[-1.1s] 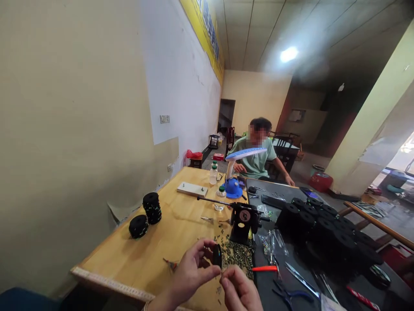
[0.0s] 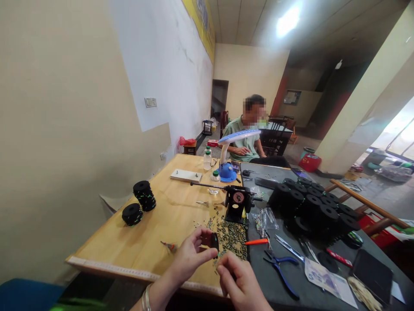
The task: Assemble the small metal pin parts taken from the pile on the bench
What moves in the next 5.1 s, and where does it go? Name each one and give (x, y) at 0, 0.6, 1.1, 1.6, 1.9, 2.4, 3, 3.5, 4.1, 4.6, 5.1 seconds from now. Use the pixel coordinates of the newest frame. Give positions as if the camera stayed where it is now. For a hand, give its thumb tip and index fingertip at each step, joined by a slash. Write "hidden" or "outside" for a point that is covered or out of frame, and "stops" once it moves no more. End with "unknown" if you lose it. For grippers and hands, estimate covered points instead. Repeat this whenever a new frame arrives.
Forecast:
black foam spool wound with line and green beads: (215, 244) (215, 250) (218, 275) (218, 253) (220, 261) (220, 260) (219, 261) (218, 261) (219, 263) (220, 271) (224, 271)
left hand: (217, 252)/(213, 237) (215, 257)/(213, 242) (218, 283)/(220, 265) (217, 255)/(215, 245) (222, 268)/(219, 252) (216, 264)/(217, 248) (218, 264)/(218, 253) (218, 262)/(214, 257) (221, 269)/(218, 259) (223, 265)/(219, 267) (223, 267)/(221, 268)
right hand: (217, 267)/(221, 280) (215, 271)/(220, 282) (229, 249)/(231, 260) (221, 275)/(226, 287) (228, 259)/(229, 270) (223, 263)/(226, 272) (223, 262)/(226, 266) (222, 270)/(219, 267) (224, 270)/(222, 270) (224, 276)/(223, 268) (224, 277)/(220, 271)

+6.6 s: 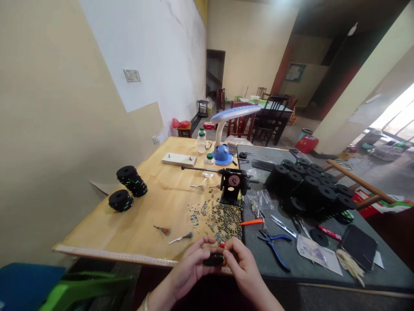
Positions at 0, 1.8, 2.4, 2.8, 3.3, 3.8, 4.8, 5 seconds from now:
black foam spool wound with line and green beads: (214, 259) (218, 263) (204, 271) (197, 272) (194, 269) (193, 263) (194, 269) (195, 269)
left hand: (210, 254)/(214, 243) (216, 264)/(212, 262) (203, 272)/(196, 273) (195, 273)/(189, 274) (192, 270)/(186, 270) (191, 264)/(185, 269) (194, 269)/(189, 271) (195, 270)/(190, 272)
right hand: (225, 250)/(227, 260) (231, 243)/(229, 252) (223, 241)/(220, 245) (209, 233)/(208, 233) (210, 230)/(208, 232) (204, 245)/(204, 252) (197, 261)/(198, 270) (199, 261)/(199, 270)

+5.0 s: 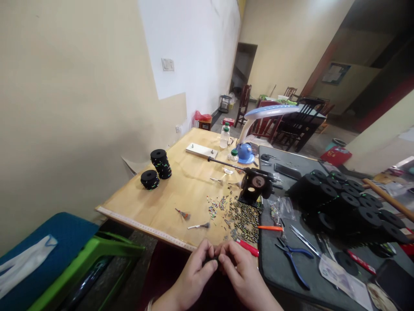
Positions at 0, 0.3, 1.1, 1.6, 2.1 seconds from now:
left hand: (216, 261)/(211, 262) (216, 261)/(211, 262) (217, 262)/(210, 262) (216, 254)/(210, 261) (220, 252)/(213, 260)

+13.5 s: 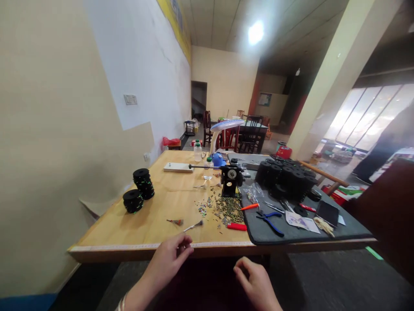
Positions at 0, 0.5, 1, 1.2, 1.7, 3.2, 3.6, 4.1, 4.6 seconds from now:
red-handled thread snips: (237, 226) (235, 227) (243, 221) (263, 220) (285, 226) stops
empty black foam spool: hidden hidden hidden hidden hidden (277, 191) (239, 242) (229, 257) (224, 289)
left hand: (192, 246)/(191, 246) (193, 227)/(197, 225) (197, 228)/(201, 224) (223, 231)/(225, 229) (226, 220)/(228, 224) (236, 245)/(233, 254) (239, 238)/(238, 236) (227, 252)/(223, 248) (226, 259)/(225, 255)
right hand: (238, 267)/(236, 273) (241, 229)/(238, 228) (247, 225)/(243, 223) (266, 225)/(263, 223) (291, 229)/(289, 232) (280, 194)/(279, 189) (248, 253)/(238, 242) (248, 269)/(245, 266) (226, 294)/(225, 294)

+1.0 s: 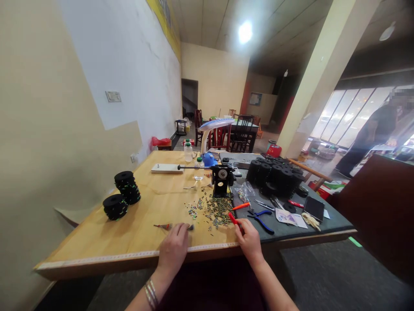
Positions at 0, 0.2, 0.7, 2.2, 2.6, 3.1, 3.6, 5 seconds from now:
red-handled thread snips: (234, 220) (254, 219) (275, 223) stops
empty black foam spool: hidden hidden hidden (267, 188) (230, 243) (219, 259) (214, 294) (251, 228)
left hand: (186, 231)/(191, 227) (213, 233)/(216, 230) (217, 221)/(219, 225) (226, 247)/(223, 256) (229, 239)/(228, 237) (217, 255)/(213, 251) (215, 263)/(215, 258) (178, 250)/(177, 250)
right hand: (238, 225)/(234, 223) (256, 224)/(253, 222) (280, 226)/(278, 228) (269, 192)/(268, 187) (238, 253)/(228, 243) (238, 270)/(236, 267) (216, 298)/(216, 297) (254, 227)/(250, 219)

